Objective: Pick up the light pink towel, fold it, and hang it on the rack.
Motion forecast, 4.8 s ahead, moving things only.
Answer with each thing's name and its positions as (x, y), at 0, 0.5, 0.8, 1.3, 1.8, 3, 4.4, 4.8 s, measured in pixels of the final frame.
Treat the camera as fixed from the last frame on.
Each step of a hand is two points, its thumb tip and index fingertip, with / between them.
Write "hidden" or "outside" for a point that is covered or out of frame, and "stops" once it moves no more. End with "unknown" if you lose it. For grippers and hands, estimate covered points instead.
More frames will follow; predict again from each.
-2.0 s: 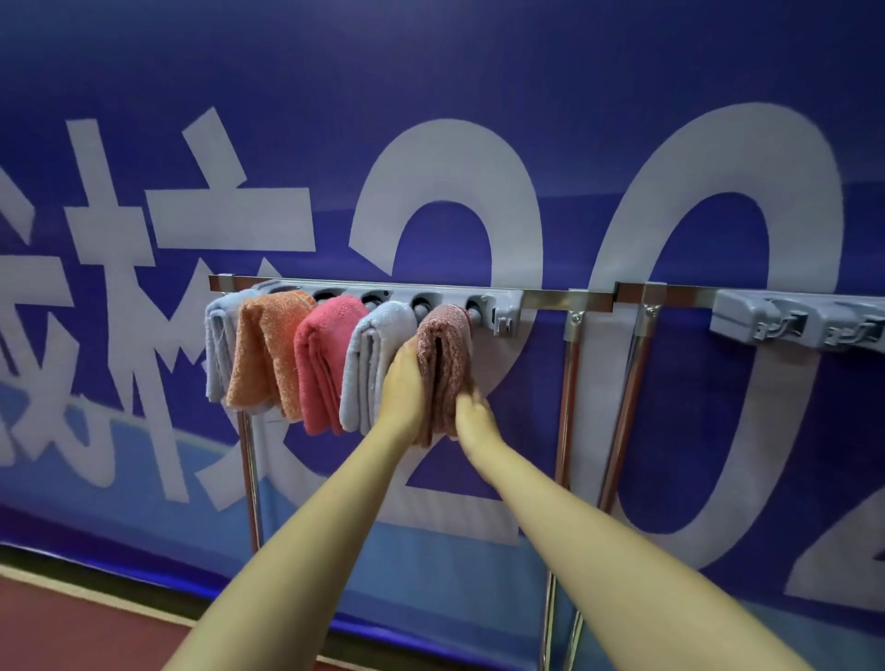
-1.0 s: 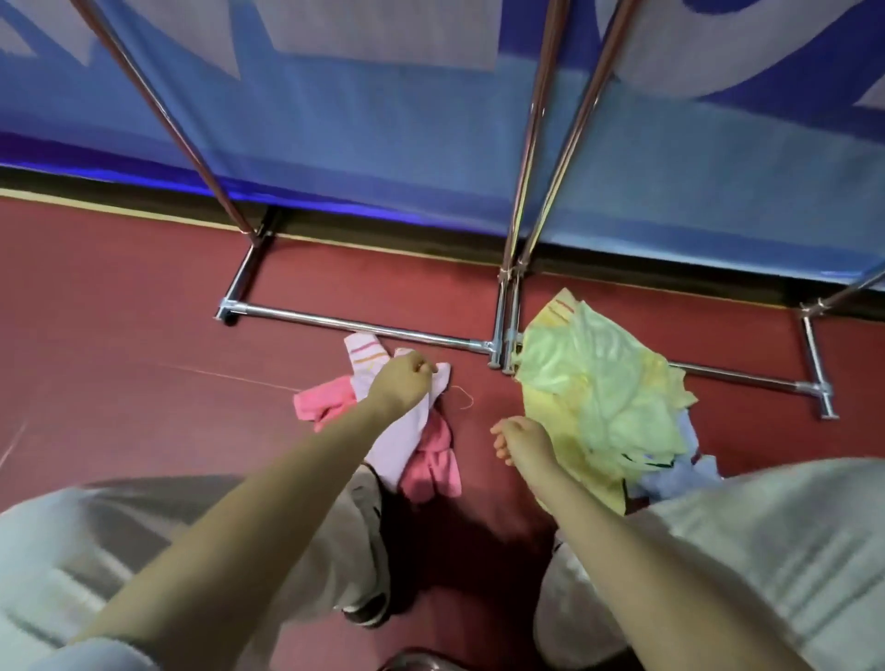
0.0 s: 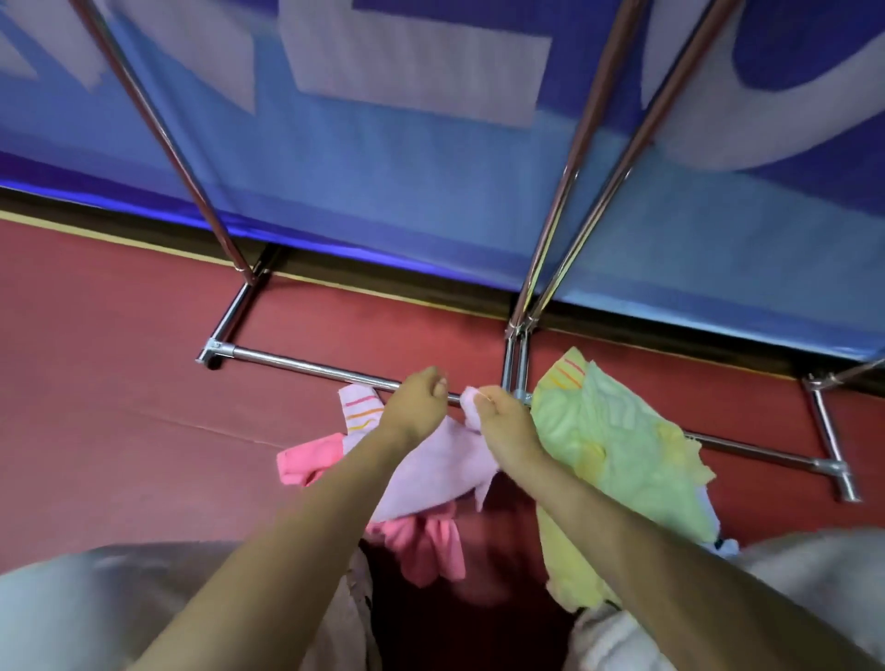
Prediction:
light pink striped towel: (436, 468) (583, 587) (576, 630) (509, 560) (558, 606) outside (494, 638) outside
left hand: (439, 380)/(444, 385) (512, 431)/(524, 481) (469, 427)/(488, 473) (318, 394)/(342, 415) (386, 432)/(420, 419) (553, 476)/(584, 490) (268, 406)/(295, 426) (533, 465)/(547, 450)
right hand: (480, 398)/(470, 405) (615, 424)/(594, 436) (622, 473)/(614, 502) (646, 458)/(615, 449) (686, 449)/(662, 445) (605, 463)/(597, 468) (583, 518)/(585, 547) (607, 519)/(585, 524)

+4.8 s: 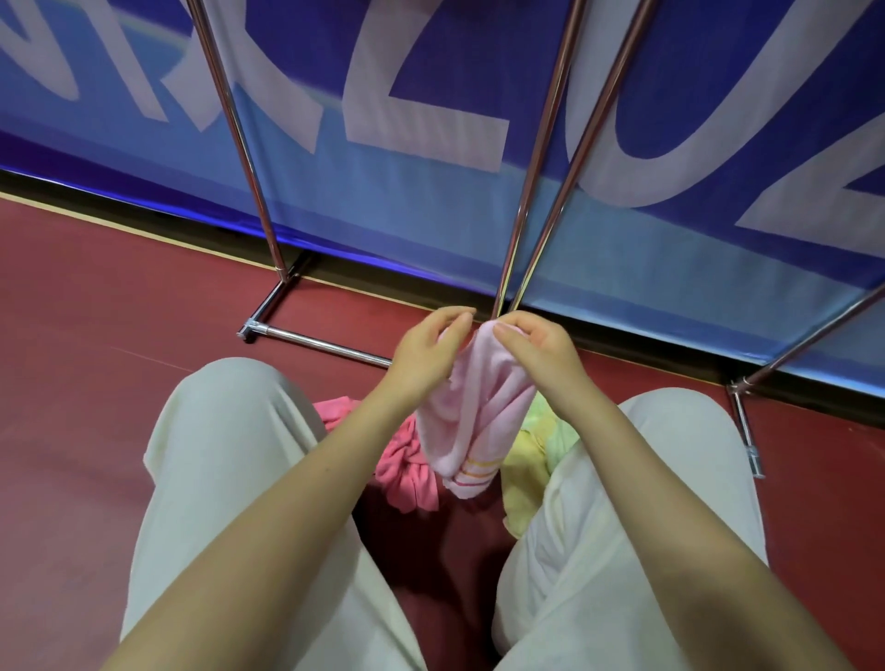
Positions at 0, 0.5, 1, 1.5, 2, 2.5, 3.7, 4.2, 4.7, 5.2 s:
light pink striped towel: (474, 408) (482, 400) (445, 392) (429, 394) (460, 453) (457, 412) (473, 404) (479, 395) (431, 399) (401, 384)
left hand: (465, 316)/(476, 318) (453, 305)/(460, 314) (367, 282)/(374, 291) (335, 290)/(342, 307) (406, 322)/(416, 335) (453, 324)/(465, 320) (485, 315)/(502, 324) (477, 304)/(491, 314) (408, 277)/(418, 284) (313, 262)/(328, 273)
right hand: (494, 327)/(485, 333) (508, 355)/(516, 377) (529, 398)/(549, 423) (542, 400)/(538, 418) (491, 383)/(477, 385) (486, 364)/(479, 364) (489, 309)/(496, 322) (488, 309)/(498, 320) (460, 366)/(485, 388) (486, 411)/(493, 396)

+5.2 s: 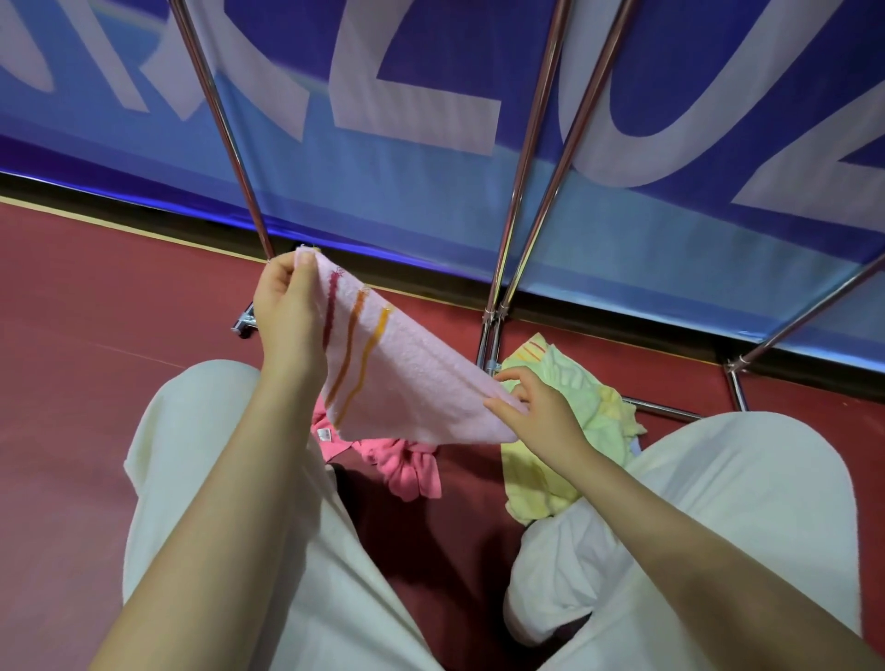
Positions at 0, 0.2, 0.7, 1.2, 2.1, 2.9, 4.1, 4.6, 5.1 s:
light pink striped towel: (401, 374) (406, 371) (422, 373) (443, 354) (480, 371) (489, 391) (480, 401) (453, 357) (481, 403)
left hand: (306, 252)/(322, 263) (322, 258)/(334, 263) (341, 259)/(354, 258) (297, 270)/(307, 268) (341, 290)/(346, 286) (379, 308)/(375, 306) (421, 319)/(434, 332) (427, 299)/(431, 284) (470, 322)/(488, 313)
right hand: (486, 397)/(493, 382) (499, 397)/(500, 383) (520, 384)/(526, 388) (565, 318)/(561, 317) (609, 308)/(606, 312) (611, 318)/(607, 316) (520, 321)/(520, 317) (474, 313)/(459, 290) (487, 326)/(488, 326)

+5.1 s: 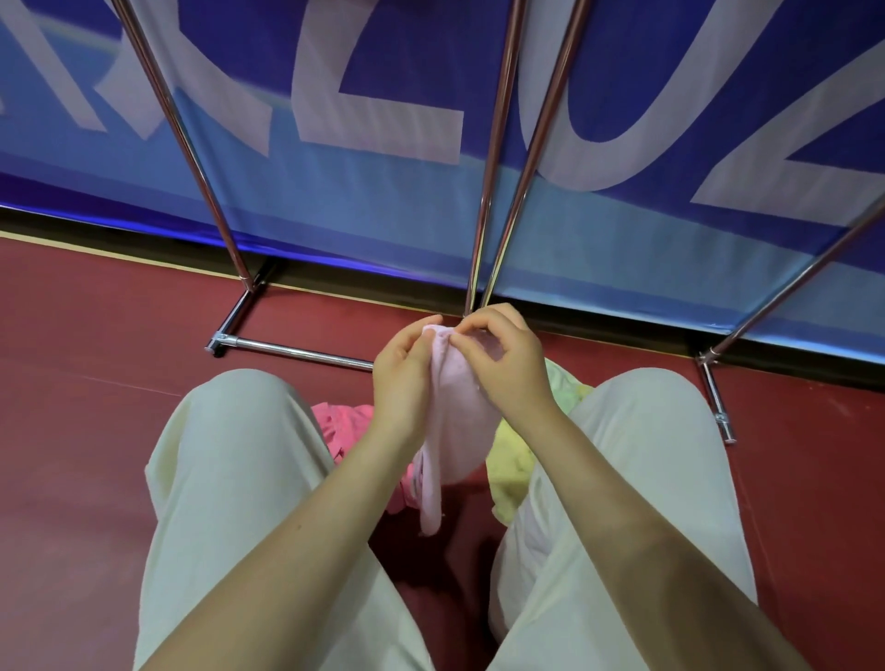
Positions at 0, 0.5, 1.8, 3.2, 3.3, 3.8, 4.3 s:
light pink striped towel: (454, 412) (453, 402) (412, 367) (445, 381) (443, 381) (449, 403) (445, 395)
left hand: (439, 332)/(455, 323) (444, 332)/(469, 326) (356, 296)/(375, 285) (422, 312)/(427, 297) (424, 310)/(425, 299) (434, 320)/(451, 307) (428, 313)/(434, 293)
right hand: (455, 335)/(457, 335) (468, 319)/(462, 347) (471, 323)/(467, 319) (453, 314)/(439, 318) (446, 322)/(427, 313) (460, 328)/(477, 338) (455, 330)/(464, 343)

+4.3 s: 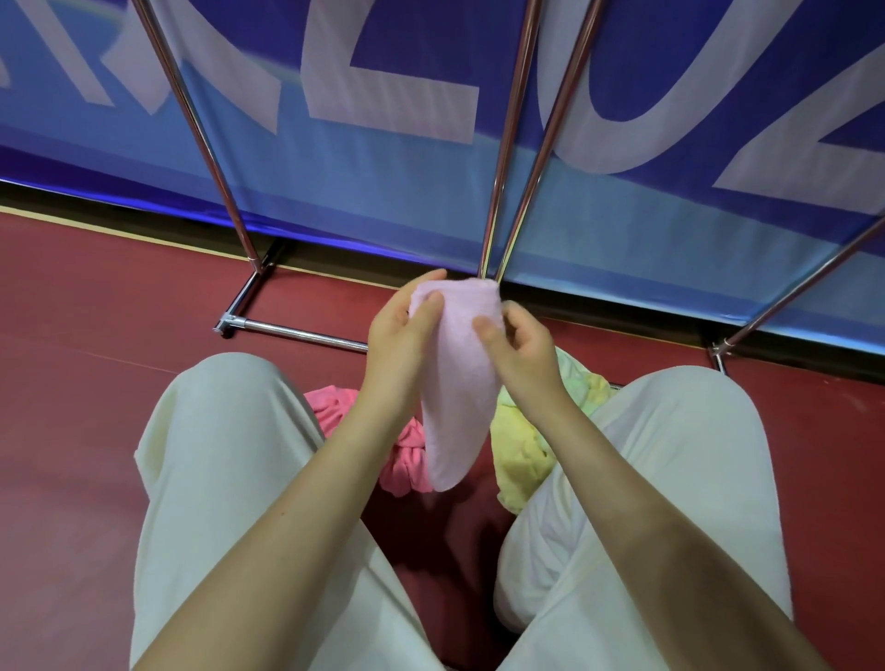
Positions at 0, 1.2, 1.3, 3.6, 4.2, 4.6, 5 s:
light pink striped towel: (456, 380) (423, 341) (437, 310) outside outside stops
left hand: (441, 296)/(447, 275) (305, 234)/(316, 212) (317, 189)/(326, 166) outside outside (384, 235)/(382, 226) (362, 387)/(371, 384)
right hand: (468, 314)/(477, 328) (443, 337)/(441, 350) (461, 287)/(461, 304) outside outside (475, 249)/(461, 252) (448, 416)/(441, 420)

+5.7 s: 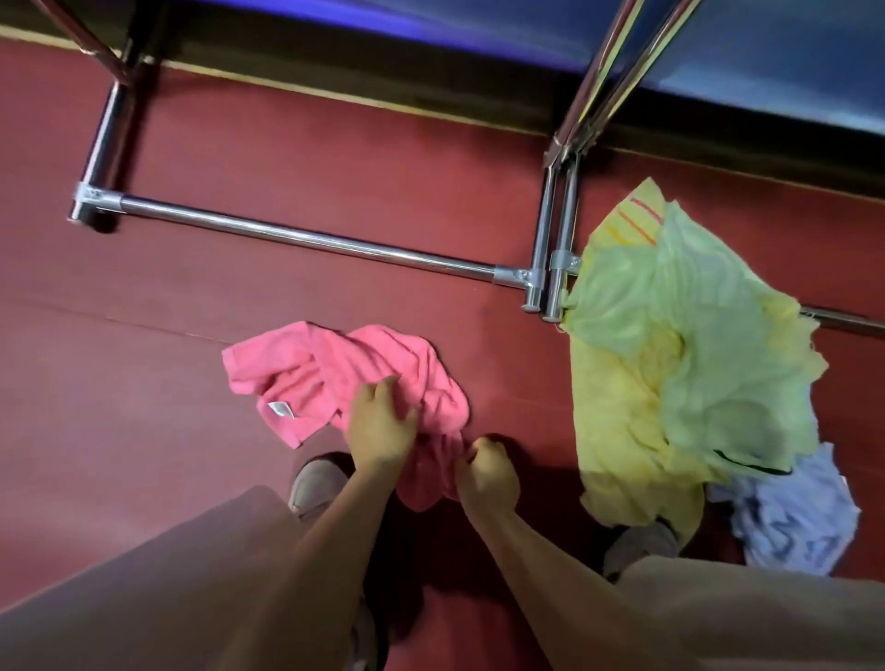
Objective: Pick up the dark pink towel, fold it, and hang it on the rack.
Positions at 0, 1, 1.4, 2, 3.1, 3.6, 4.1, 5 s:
dark pink towel: (362, 387) (396, 410) (446, 629) outside outside outside outside outside
left hand: (418, 401)/(394, 380) (331, 364)/(338, 332) (356, 369)/(375, 357) unknown
right hand: (456, 431)/(471, 458) (507, 385)/(499, 395) (719, 363)/(664, 406) unknown

